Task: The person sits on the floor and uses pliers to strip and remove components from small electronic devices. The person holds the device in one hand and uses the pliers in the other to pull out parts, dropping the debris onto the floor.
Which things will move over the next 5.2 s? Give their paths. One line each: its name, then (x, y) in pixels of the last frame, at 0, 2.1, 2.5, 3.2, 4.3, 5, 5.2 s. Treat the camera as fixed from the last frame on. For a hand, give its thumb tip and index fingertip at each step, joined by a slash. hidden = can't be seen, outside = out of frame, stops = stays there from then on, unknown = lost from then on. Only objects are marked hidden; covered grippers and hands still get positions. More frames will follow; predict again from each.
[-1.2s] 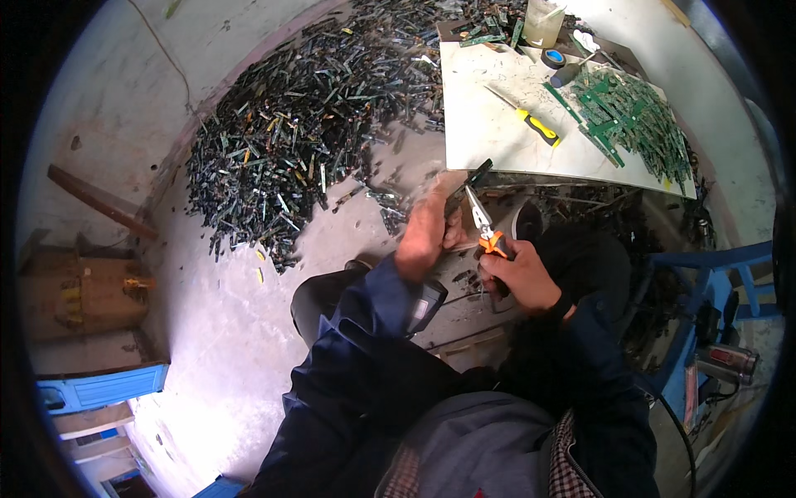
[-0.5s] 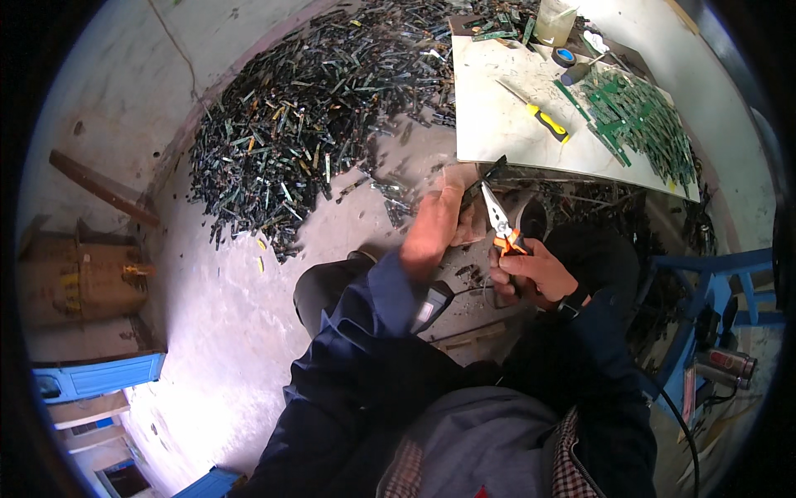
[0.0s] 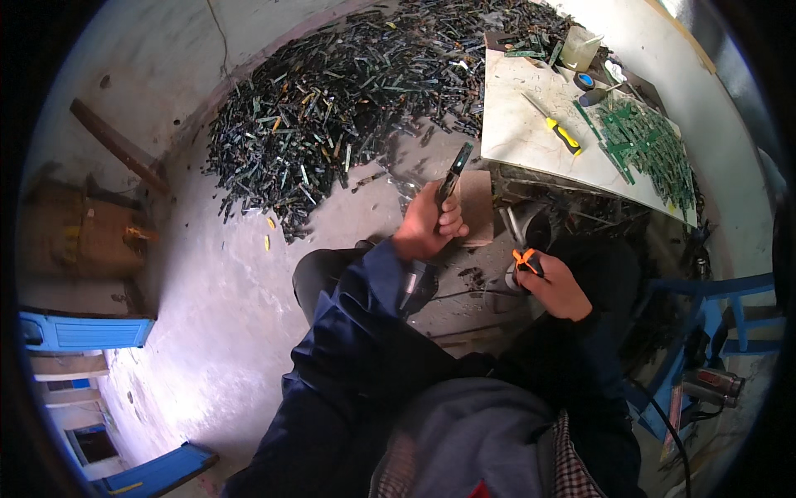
orange-handled needle-nose pliers: (522, 251) (516, 228) (524, 228) (515, 231) (519, 221) stops
narrow black circuit board strip: (453, 174) (477, 207) (491, 203) stops
left hand: (440, 180)/(442, 207) (457, 167)/(486, 197) (474, 172)/(501, 181) (479, 184)/(497, 193) stops
right hand: (518, 271)/(513, 264) (494, 238)/(490, 240) (501, 237)/(499, 239) (494, 238)/(499, 236) (499, 231)/(505, 227) (498, 240)/(498, 233) (498, 238)/(498, 233)

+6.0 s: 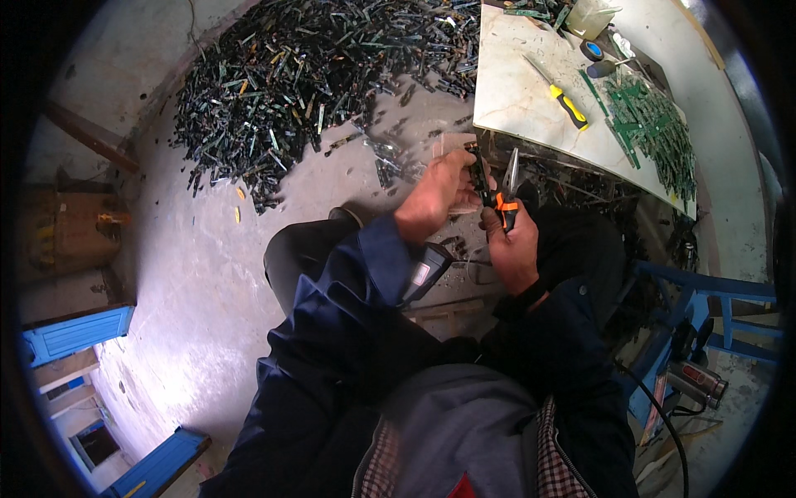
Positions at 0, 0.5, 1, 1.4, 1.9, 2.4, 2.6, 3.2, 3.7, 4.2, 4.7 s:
orange-handled needle-nose pliers: (507, 199) (509, 198) (501, 202) (495, 208) (495, 212) (498, 211) (501, 211) (500, 215) (497, 209) (491, 215) (549, 173)
narrow black circuit board strip: (479, 174) (483, 170) (478, 171) (474, 174) (468, 177) (478, 181) (480, 182) (482, 192) (474, 183) (466, 179) (484, 207)
left hand: (465, 152)/(484, 166) (464, 148)/(494, 158) (469, 171)/(480, 150) (464, 137)/(487, 165) (465, 160)/(468, 146) (483, 189)/(479, 162) (486, 180)/(481, 171) (482, 160)/(473, 179) (471, 152)/(479, 185) (460, 140)/(487, 165) (494, 162)/(495, 210)
right hand: (484, 210)/(489, 210) (495, 207)/(485, 214) (486, 211)/(476, 223) (475, 222)/(475, 224) (497, 244)/(476, 236) (503, 239)/(481, 236) (507, 239)/(484, 236) (504, 237)/(483, 238) (497, 238)/(476, 235) (494, 244)/(470, 235) (527, 181)/(520, 186)

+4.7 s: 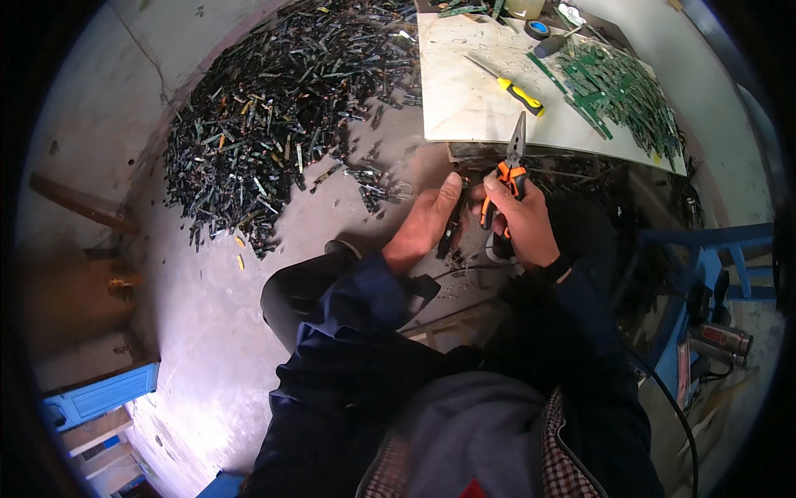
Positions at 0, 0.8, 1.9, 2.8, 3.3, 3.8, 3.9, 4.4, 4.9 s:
orange-handled needle-nose pliers: (512, 169) (521, 173) (521, 176) (512, 184) (511, 186) (536, 169) (536, 170) (507, 191) (482, 229)
narrow black circuit board strip: (453, 219) (471, 223) (474, 221) (473, 233) (470, 233) (472, 221) (471, 222) (449, 203) (446, 196)
left hand: (451, 173)/(467, 219) (475, 199)/(477, 231) (477, 206)/(477, 229) (480, 216)/(482, 246) (481, 220)/(475, 248) (473, 198)/(489, 223) (469, 192)/(486, 220) (446, 172)/(462, 208) (445, 168)/(459, 196)
right hand: (491, 183)/(487, 189) (490, 191)/(498, 181) (490, 194)/(500, 184) (483, 200)/(490, 188) (482, 202)/(487, 188) (500, 186)/(506, 176) (500, 185)/(505, 176) (499, 206)/(487, 207) (491, 246)/(474, 256)

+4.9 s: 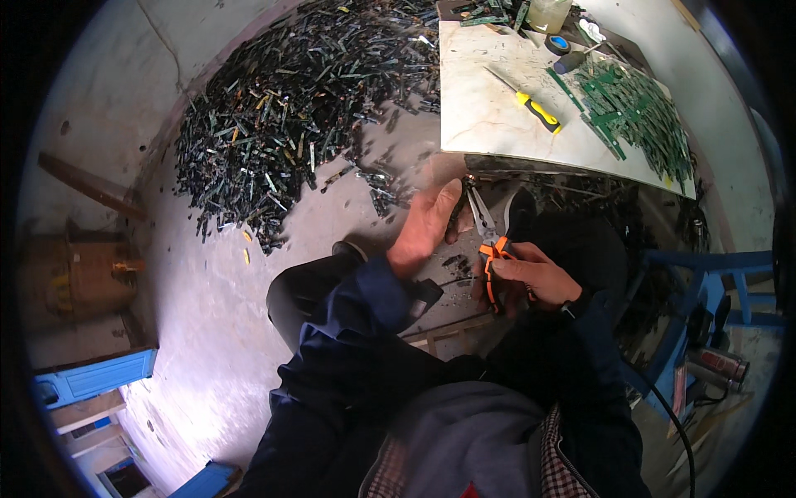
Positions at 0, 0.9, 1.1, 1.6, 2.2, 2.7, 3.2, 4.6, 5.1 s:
orange-handled needle-nose pliers: (491, 243) (485, 237) (486, 235) (491, 234) (489, 236) (486, 238) (490, 227) (482, 229) (483, 224)
narrow black circuit board strip: (458, 208) (463, 194) (463, 194) (459, 200) (462, 198) (452, 202) (456, 192) (456, 187) (448, 188)
left hand: (459, 180)/(470, 208) (459, 186)/(456, 214) (459, 185)/(459, 212) (456, 193)/(455, 219) (456, 187)/(463, 220) (447, 179)/(462, 217) (453, 189)/(456, 205) (450, 180)/(458, 218) (443, 181)/(450, 217)
right hand: (499, 261)/(481, 269) (494, 242)/(471, 263) (492, 242)/(475, 262) (488, 251)/(498, 247) (482, 252)/(488, 251) (490, 251)/(477, 270) (481, 248)/(491, 242) (481, 246)/(484, 255) (478, 242)/(489, 244)

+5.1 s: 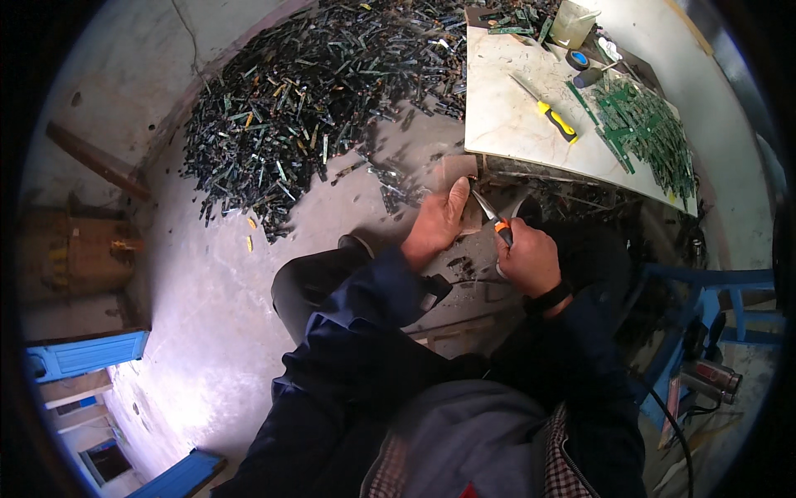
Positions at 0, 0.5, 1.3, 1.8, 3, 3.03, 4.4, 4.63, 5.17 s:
orange-handled needle-nose pliers: (499, 224) (501, 225) (499, 228) (500, 221) (503, 216) (503, 216) (503, 216) (514, 235) (507, 234)
left hand: (466, 178)/(469, 214) (466, 175)/(477, 212) (467, 175)/(465, 217) (464, 174)/(465, 214) (464, 176)/(463, 215) (464, 175)/(464, 215) (462, 181)/(460, 224) (461, 175)/(463, 229) (460, 179)/(463, 229)
right hand: (493, 241)/(502, 244) (495, 243)/(500, 245) (495, 243)/(502, 250) (494, 238)/(506, 237) (497, 232)/(515, 237) (495, 233)/(512, 239) (494, 240)/(502, 240) (520, 245)/(505, 269) (511, 239)/(500, 265)

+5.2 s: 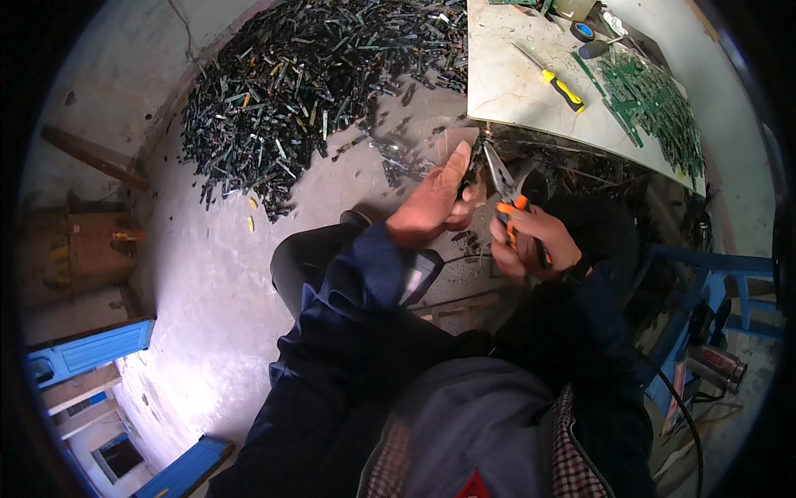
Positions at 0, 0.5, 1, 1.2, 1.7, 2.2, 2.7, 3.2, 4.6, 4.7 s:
orange-handled needle-nose pliers: (511, 203) (500, 197) (508, 185) (507, 233) (502, 268) (521, 291) (513, 338) (528, 299) (513, 315) (517, 312)
narrow black circuit board strip: (473, 163) (471, 159) (472, 151) (464, 190) (447, 262) (472, 294) (481, 322) (473, 306) (473, 282) (475, 286)
left hand: (460, 146)/(465, 200) (459, 149)/(462, 199) (464, 145)/(465, 190) (451, 168)/(454, 227) (431, 259)/(447, 304) (458, 285)/(470, 329) (462, 301)/(471, 352) (461, 294)/(465, 339) (477, 300)/(473, 323) (478, 307)/(477, 323)
right hand: (515, 209)/(505, 236) (498, 212)/(493, 233) (506, 197)/(521, 195) (518, 243)/(499, 276) (502, 285)/(521, 275) (522, 302)/(536, 290) (512, 361)/(510, 366) (522, 330)/(531, 313) (509, 337)/(511, 340) (513, 335)/(525, 328)

